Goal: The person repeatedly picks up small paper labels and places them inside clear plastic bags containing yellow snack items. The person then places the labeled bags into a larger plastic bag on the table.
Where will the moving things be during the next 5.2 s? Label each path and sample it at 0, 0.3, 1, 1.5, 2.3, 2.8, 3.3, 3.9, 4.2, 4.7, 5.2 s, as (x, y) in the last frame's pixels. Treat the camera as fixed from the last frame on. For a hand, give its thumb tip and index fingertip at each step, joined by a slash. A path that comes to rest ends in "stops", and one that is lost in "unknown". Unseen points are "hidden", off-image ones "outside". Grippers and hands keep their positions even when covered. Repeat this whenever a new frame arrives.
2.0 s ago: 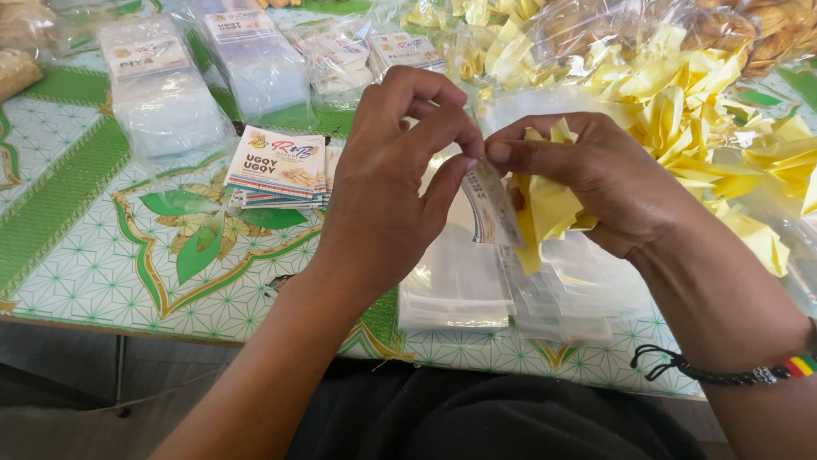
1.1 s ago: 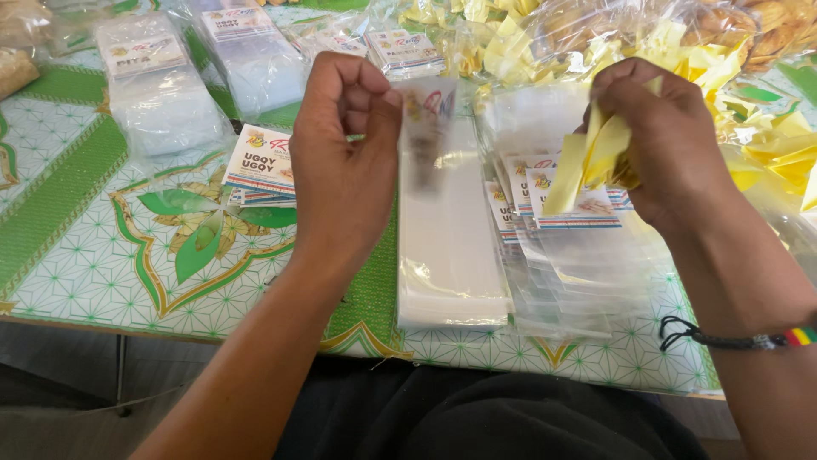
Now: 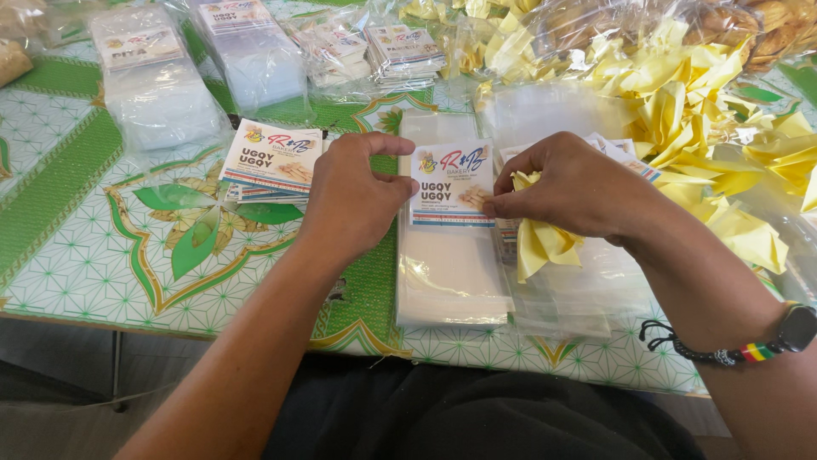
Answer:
bunch of yellow backing papers: (543, 233) (537, 239) (517, 298) (573, 312) (599, 175) (566, 179) (548, 180) (590, 193) (598, 140) (596, 152) (565, 190)
Ugoy Ugoy sticker label: (452, 184) (450, 185) (449, 206) (425, 235) (586, 184) stops
Ugoy Ugoy sticker label: (273, 157) (273, 157) (273, 157) (276, 157) (472, 172) (484, 184) (489, 170) (512, 210) (476, 192) (446, 55) (451, 164)
clear plastic bag: (451, 230) (451, 230) (446, 225) (443, 240) (597, 231) stops
left hand: (413, 185)/(404, 152) (425, 210)/(412, 152) (421, 215)/(405, 167) (284, 161)/(215, 138) (460, 128)/(455, 103) (507, 116)/(484, 98) (533, 107)/(502, 94) (504, 157)/(513, 148) (461, 133)/(452, 112) (386, 76)/(378, 66) (408, 161)/(401, 125)
right hand: (482, 210)/(502, 206) (474, 221)/(497, 205) (471, 332)/(466, 267) (522, 292)/(512, 291) (581, 131)/(570, 107) (526, 124)/(518, 126) (529, 123)/(531, 130) (573, 127)/(546, 116) (569, 76)/(562, 61) (580, 88)/(591, 74) (532, 158)/(529, 143)

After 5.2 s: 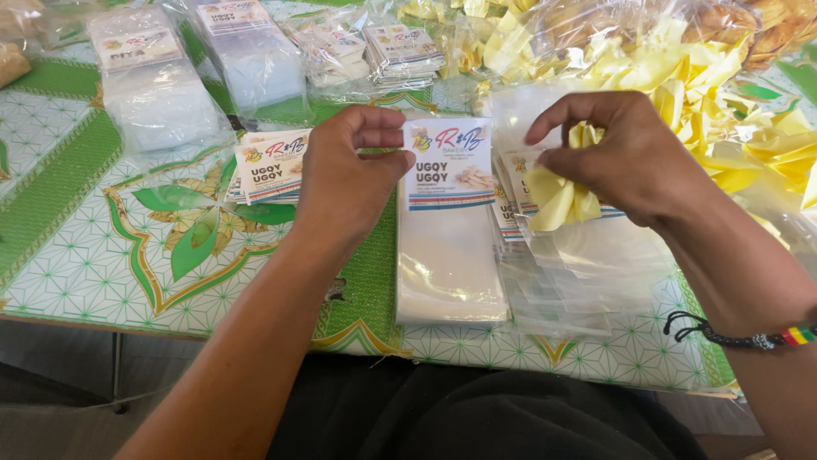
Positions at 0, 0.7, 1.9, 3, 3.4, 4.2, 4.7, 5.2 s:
bunch of yellow backing papers: (564, 189) (549, 237) (527, 319) (753, 213) (559, 174) (564, 200) (541, 206) (584, 238)
Ugoy Ugoy sticker label: (449, 164) (454, 185) (443, 208) (589, 183) stops
Ugoy Ugoy sticker label: (273, 164) (273, 164) (286, 162) (324, 143) (480, 180) (461, 173) (467, 166) (505, 231)
clear plastic bag: (448, 230) (448, 230) (442, 224) (594, 222) stops
left hand: (406, 161)/(399, 125) (413, 175)/(414, 146) (266, 145)/(247, 139) (315, 155)/(282, 90) (483, 165)/(497, 142) (496, 127)/(489, 108) (501, 147)/(488, 133) (502, 177)/(513, 167)
right hand: (531, 158)/(528, 143) (485, 211)/(506, 207) (474, 334)/(475, 291) (672, 190)/(682, 158) (520, 134)/(510, 112) (523, 144)/(517, 146) (520, 158)/(512, 161) (559, 179)/(523, 176)

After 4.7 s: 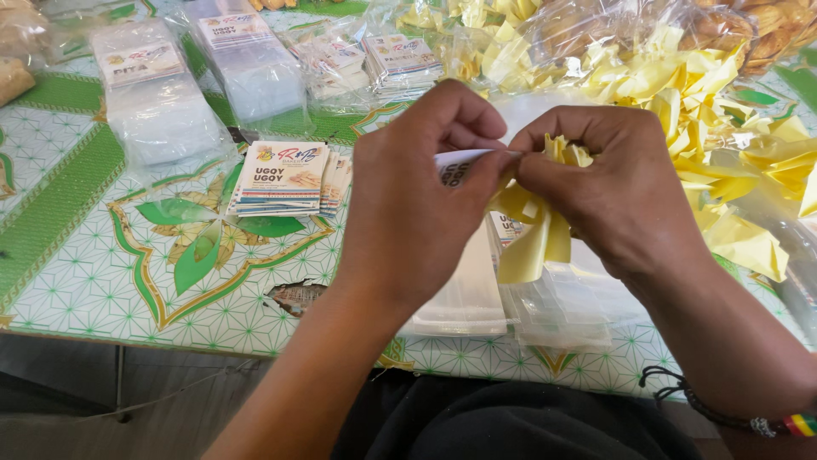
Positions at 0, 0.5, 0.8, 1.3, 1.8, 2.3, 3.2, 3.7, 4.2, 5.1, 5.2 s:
bunch of yellow backing papers: (541, 211) (584, 242) (650, 127) (579, 184) (560, 232) (551, 245) (556, 312) (761, 206) (670, 202) (568, 215) (574, 215)
Ugoy Ugoy sticker label: (467, 172) (505, 236) (460, 130) (449, 159) (456, 186) (448, 200) (445, 232) (611, 153) (556, 187) stops
Ugoy Ugoy sticker label: (281, 174) (281, 174) (281, 174) (281, 174) (281, 174) (281, 174) (281, 174) (282, 169) (341, 150) (476, 207) (474, 208)
clear plastic bag: (460, 287) (460, 287) (460, 287) (460, 287) (460, 287) (460, 287) (446, 234) (611, 162) (571, 224) stops
left hand: (501, 153)/(487, 140) (502, 182)/(512, 173) (416, 117)/(406, 113) (407, 174)/(397, 133) (413, 191)/(411, 155) (416, 208)/(410, 168) (386, 185)/(366, 139) (296, 182)/(232, 169) (316, 116)/(297, 96) (498, 153)/(485, 134) (501, 150)/(486, 127)
right hand: (520, 164)/(512, 167) (559, 184)/(523, 181) (673, 34)/(666, 62) (523, 153)/(519, 154) (488, 203)/(507, 200) (479, 221)/(501, 214) (494, 335)/(476, 273) (644, 188)/(636, 128) (617, 161)/(610, 139) (528, 160)/(519, 160) (531, 161)/(522, 159)

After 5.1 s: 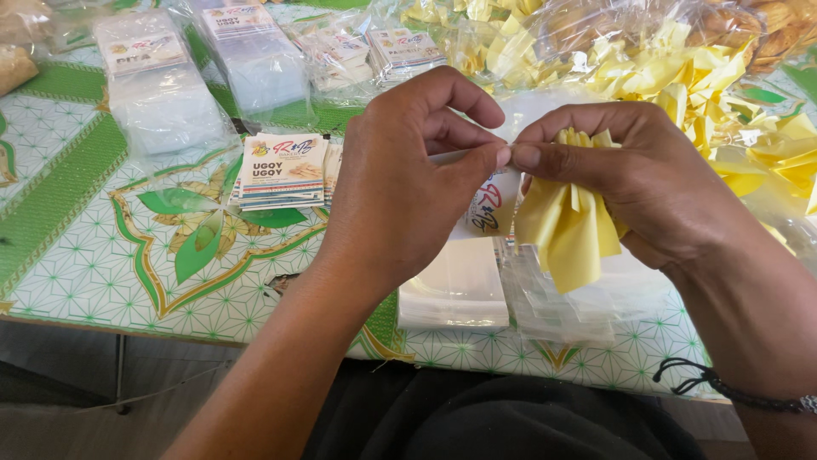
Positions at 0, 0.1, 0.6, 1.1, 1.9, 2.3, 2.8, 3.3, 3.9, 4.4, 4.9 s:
bunch of yellow backing papers: (571, 211) (576, 211) (549, 205) (608, 243) (578, 180) (554, 228) (542, 236) (530, 289) (580, 283) (686, 272) (568, 179)
Ugoy Ugoy sticker label: (483, 198) (482, 199) (492, 180) (519, 234) (448, 150) (453, 178) (446, 198) (445, 201) (443, 219) (618, 176) (618, 176)
Ugoy Ugoy sticker label: (283, 166) (283, 166) (283, 166) (283, 166) (283, 166) (283, 166) (283, 166) (283, 166) (280, 166) (268, 143) (479, 195)
clear plastic bag: (452, 275) (452, 275) (452, 275) (452, 275) (452, 275) (452, 275) (452, 275) (442, 228) (444, 225) (619, 175) (619, 175)
left hand: (501, 148)/(488, 128) (504, 144)/(489, 121) (523, 135)/(524, 104) (537, 178)/(557, 158) (409, 156)/(394, 119) (411, 179)/(408, 147) (415, 213)/(396, 153) (412, 208)/(403, 159) (295, 178)/(233, 161) (244, 124)/(230, 132) (468, 130)/(466, 115)
right hand: (531, 155)/(522, 155) (534, 157)/(525, 154) (529, 142)/(528, 151) (563, 174)/(533, 176) (548, 150)/(544, 144) (489, 197)/(502, 192) (476, 217)/(501, 187) (474, 306)/(460, 240) (516, 242)/(511, 236) (613, 273)/(602, 233) (533, 124)/(523, 109)

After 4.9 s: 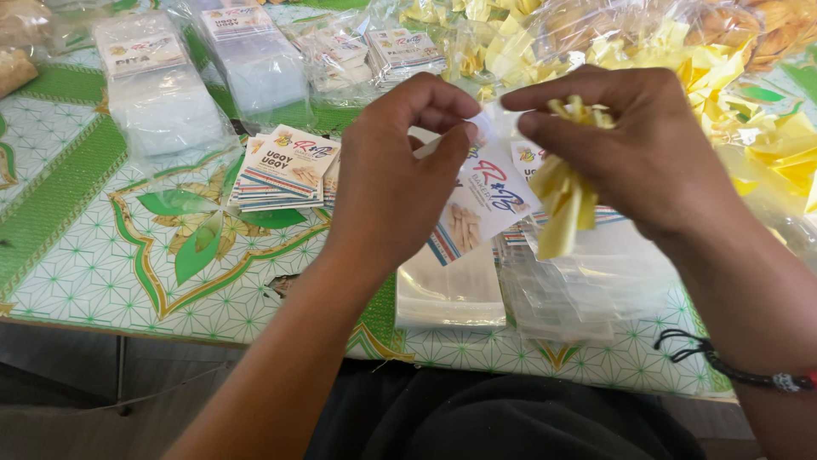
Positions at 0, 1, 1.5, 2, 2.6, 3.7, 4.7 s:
bunch of yellow backing papers: (566, 181) (552, 195) (631, 209) (579, 160) (538, 226) (532, 318) (722, 252)
Ugoy Ugoy sticker label: (475, 198) (487, 196) (526, 214) (427, 155) (452, 180) (446, 206) (569, 161)
Ugoy Ugoy sticker label: (291, 161) (291, 161) (291, 161) (291, 161) (291, 161) (291, 161) (327, 140)
clear plastic bag: (448, 275) (448, 275) (448, 275) (448, 275) (448, 275) (445, 231) (583, 194)
left hand: (466, 133)/(464, 118) (526, 128)/(508, 115) (538, 145)/(535, 132) (395, 126)/(385, 113) (413, 169)/(415, 138) (438, 206)/(403, 150) (305, 114)/(287, 99)
right hand: (531, 127)/(521, 111) (526, 142)/(523, 142) (594, 134)/(559, 124) (556, 129)/(580, 95) (485, 202)/(502, 204) (477, 326)/(463, 274) (644, 228)/(645, 199)

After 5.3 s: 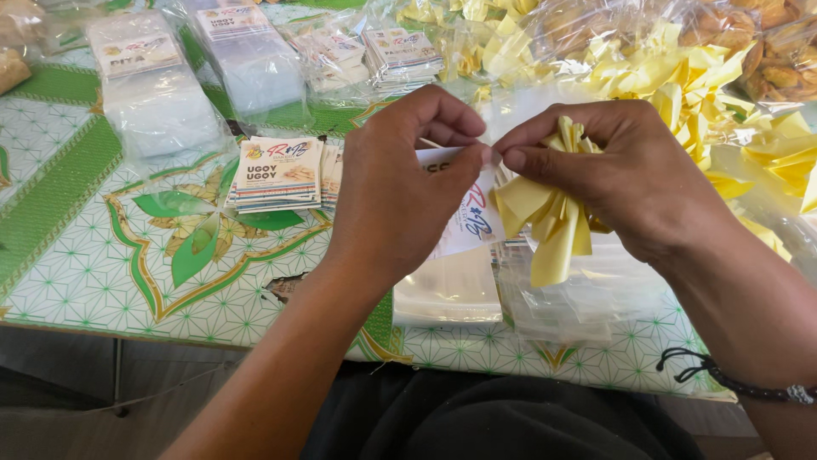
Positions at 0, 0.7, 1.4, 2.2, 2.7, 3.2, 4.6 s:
bunch of yellow backing papers: (554, 204) (549, 211) (595, 219) (572, 182) (547, 226) (535, 240) (642, 201)
Ugoy Ugoy sticker label: (462, 202) (482, 207) (514, 230) (457, 155) (448, 182) (444, 195) hidden
clear plastic bag: (446, 275) (446, 275) (446, 275) (446, 275) (446, 275) (446, 275) (544, 174)
left hand: (480, 146)/(470, 134) (520, 159)/(505, 141) (514, 184)/(514, 172) (414, 159)/(406, 126) (409, 176)/(408, 146) (411, 188)/(405, 159) (292, 179)/(236, 147)
right hand: (510, 157)/(500, 157) (517, 171)/(529, 162) (570, 161)/(539, 147) (534, 161)/(536, 152) (488, 202)/(501, 204) (474, 217)/(494, 206) (578, 168)/(580, 169)

